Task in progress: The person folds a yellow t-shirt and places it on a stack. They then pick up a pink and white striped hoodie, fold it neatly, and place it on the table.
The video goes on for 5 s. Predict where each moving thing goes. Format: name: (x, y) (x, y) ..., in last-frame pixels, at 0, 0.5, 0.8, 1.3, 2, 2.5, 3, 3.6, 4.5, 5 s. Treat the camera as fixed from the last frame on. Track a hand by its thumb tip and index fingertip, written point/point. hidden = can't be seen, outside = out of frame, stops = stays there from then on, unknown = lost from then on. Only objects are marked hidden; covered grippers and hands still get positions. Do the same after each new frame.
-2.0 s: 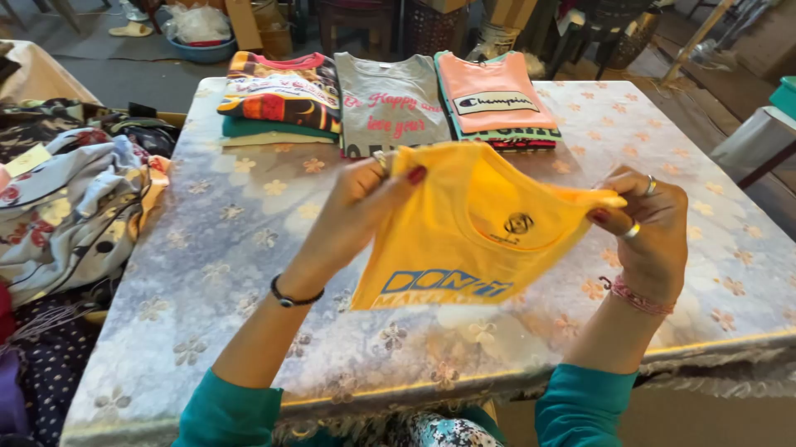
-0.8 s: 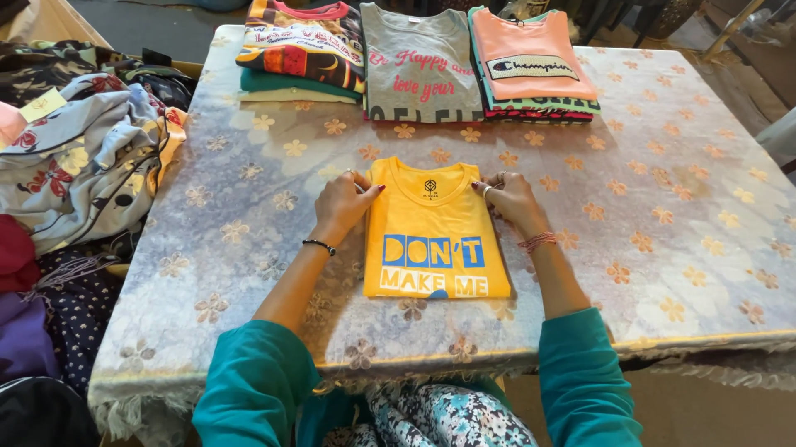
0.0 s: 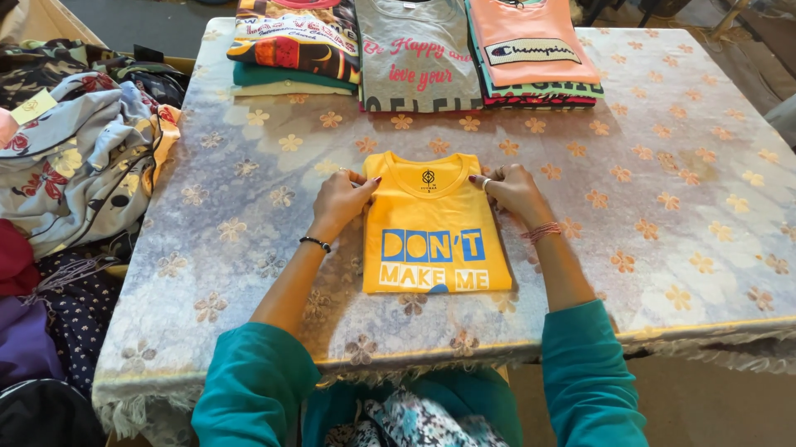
yellow printed t-shirt: (433, 225) (434, 223) (435, 223) (434, 224) (432, 228) (432, 232) (430, 234) (428, 244) (428, 236) (428, 237)
left hand: (378, 181)/(367, 190) (377, 158)/(368, 181) (369, 155)/(369, 174) (375, 184)/(370, 199) (383, 225)/(373, 238) (380, 291)/(361, 298) (372, 304)/(352, 304) (416, 215)/(399, 180) (374, 170)/(366, 175) (372, 181)/(359, 169)
right hand: (473, 178)/(485, 193) (474, 184)/(487, 195) (476, 185)/(490, 197) (473, 203)/(487, 217) (487, 243)/(492, 253) (502, 286)/(506, 287) (503, 297)/(516, 301) (413, 208)/(435, 166) stops

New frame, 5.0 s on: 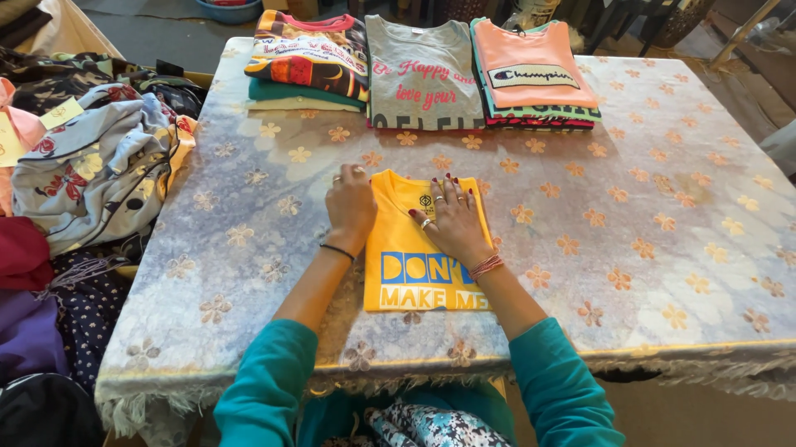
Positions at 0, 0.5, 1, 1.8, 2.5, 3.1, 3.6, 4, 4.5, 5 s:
yellow printed t-shirt: (427, 243) (431, 246) (431, 246) (430, 244) (429, 220) (434, 213) (427, 192) (429, 122) (406, 66) (402, 62)
left hand: (374, 188)/(362, 177) (418, 203)/(385, 172) (354, 157)/(344, 154) (375, 205)/(359, 189) (384, 211)/(383, 171) (389, 219)/(386, 168) (379, 219)/(374, 162) (388, 167)/(381, 108) (379, 93)/(361, 64) (374, 85)/(367, 62)
right hand: (414, 213)/(436, 181) (429, 205)/(454, 165) (477, 176)/(502, 168) (478, 207)/(485, 188) (477, 214)/(466, 179) (477, 219)/(467, 174) (473, 215)/(474, 166) (489, 173)/(500, 121) (441, 82)/(450, 60) (439, 84)/(440, 68)

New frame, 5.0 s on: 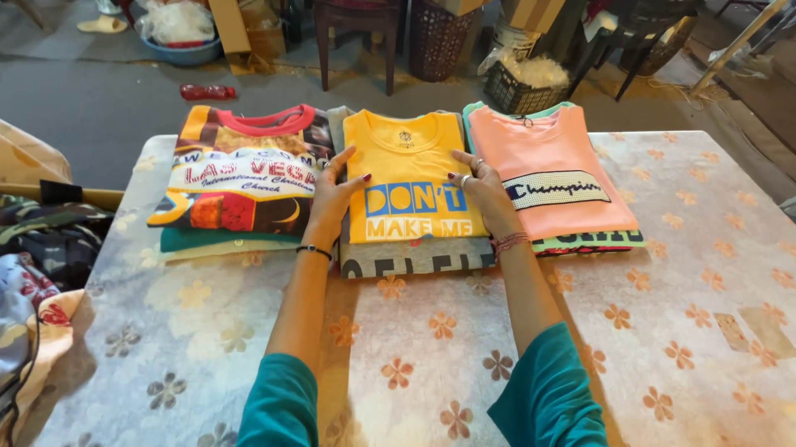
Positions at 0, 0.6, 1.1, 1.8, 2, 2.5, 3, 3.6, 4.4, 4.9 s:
yellow printed t-shirt: (412, 178) (412, 183) (413, 184) (414, 183) (415, 181) (399, 167) stops
left hand: (368, 179)/(356, 148) (369, 183)/(359, 158) (375, 191)/(361, 157) (375, 200)/(374, 180) (370, 218)/(372, 195) (402, 181)/(373, 145) (395, 187)/(365, 155) (374, 223)/(346, 184) outside outside
right hand: (453, 176)/(451, 153) (453, 180)/(460, 153) (454, 186)/(453, 155) (454, 191)/(459, 160) (469, 202)/(464, 172) (414, 201)/(426, 157) (409, 200)/(417, 164) (416, 220)/(423, 184) (450, 256)/(452, 229) (456, 253)/(457, 227)

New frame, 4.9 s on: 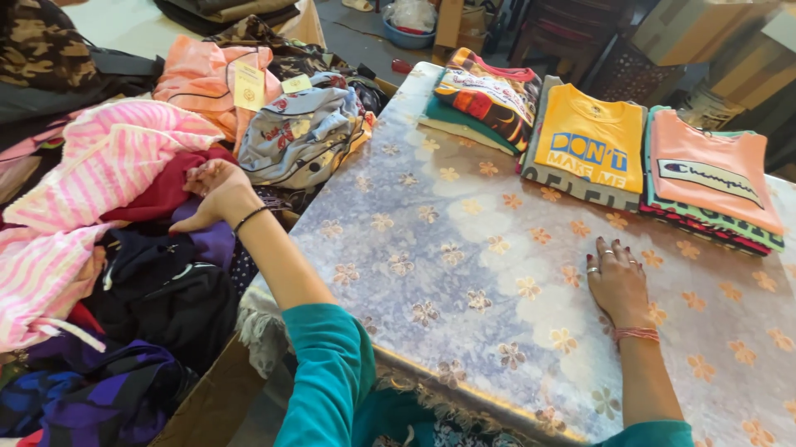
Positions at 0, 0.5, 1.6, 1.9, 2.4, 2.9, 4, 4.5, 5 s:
pink and white striped hoodie: (44, 286) (40, 259) (564, 206) (564, 205) (564, 220) (545, 219) (591, 213) (567, 281) (513, 272)
left hand: (159, 228)/(182, 184) (33, 276)/(63, 250) (536, 267)/(542, 226) (480, 211)/(473, 195) (424, 139)/(439, 141) (468, 193)/(429, 158) (445, 141)/(452, 122) (451, 76)/(429, 66) (508, 201)/(500, 158)
right hand: (591, 258)/(601, 238) (592, 262)/(603, 241) (614, 264)/(611, 243) (636, 243)/(623, 234) (725, 245)/(690, 226) (649, 254)/(706, 253) outside outside (691, 266)/(698, 255)

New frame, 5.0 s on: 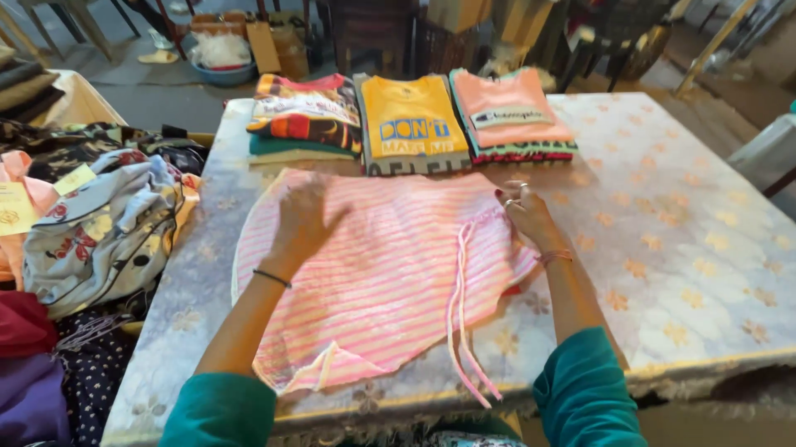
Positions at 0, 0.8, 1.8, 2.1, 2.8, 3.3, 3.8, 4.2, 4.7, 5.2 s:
left hand: (341, 211)/(316, 177) (302, 241)/(274, 217) (312, 392)/(330, 359) (265, 339)/(257, 320) (262, 256)/(244, 252) (320, 275)/(313, 270) (268, 198)/(267, 222) (294, 197)/(274, 190) (327, 225)/(303, 194) (310, 265)/(295, 238)
right hand: (503, 197)/(506, 186) (503, 255)/(503, 245) (377, 408)/(357, 338) (342, 420)/(344, 377) (342, 371)/(357, 343) (381, 279)/(392, 276) (377, 285)/(392, 279) (378, 284)/(392, 278) (378, 286)/(392, 280) (368, 293)/(378, 285)

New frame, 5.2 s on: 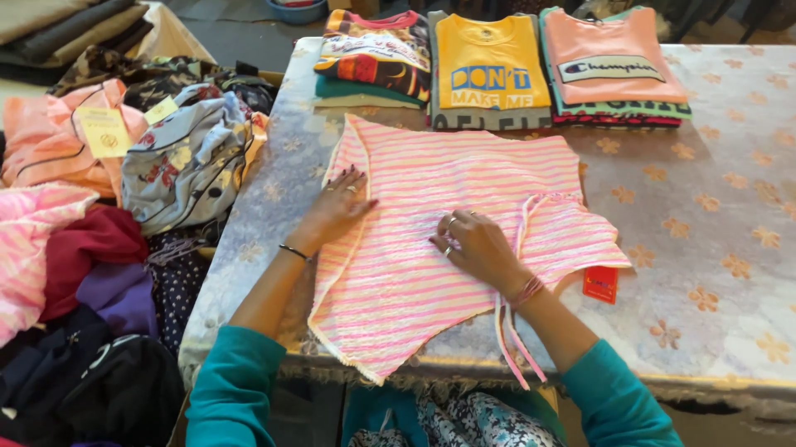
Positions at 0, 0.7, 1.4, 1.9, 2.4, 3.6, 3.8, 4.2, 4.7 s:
pink and white striped hoodie: (445, 223) (449, 228) (453, 219) (458, 221) (456, 217) (453, 219) (452, 214) (453, 202) (453, 199)
left hand: (376, 204)/(363, 176) (379, 211)/(356, 201) (361, 177)/(352, 185) (372, 201)/(363, 182) (398, 211)/(362, 171) (405, 212)/(369, 175) (405, 212)/(371, 175) (375, 183)/(381, 198) (417, 215)/(409, 190)
right hand: (433, 240)/(444, 234) (322, 338)/(302, 333) (352, 334)/(354, 321) (349, 347)/(344, 321) (354, 372)/(325, 325) (407, 380)/(359, 331) (379, 350)/(371, 329) (376, 234)/(381, 234) (387, 247)/(397, 238)

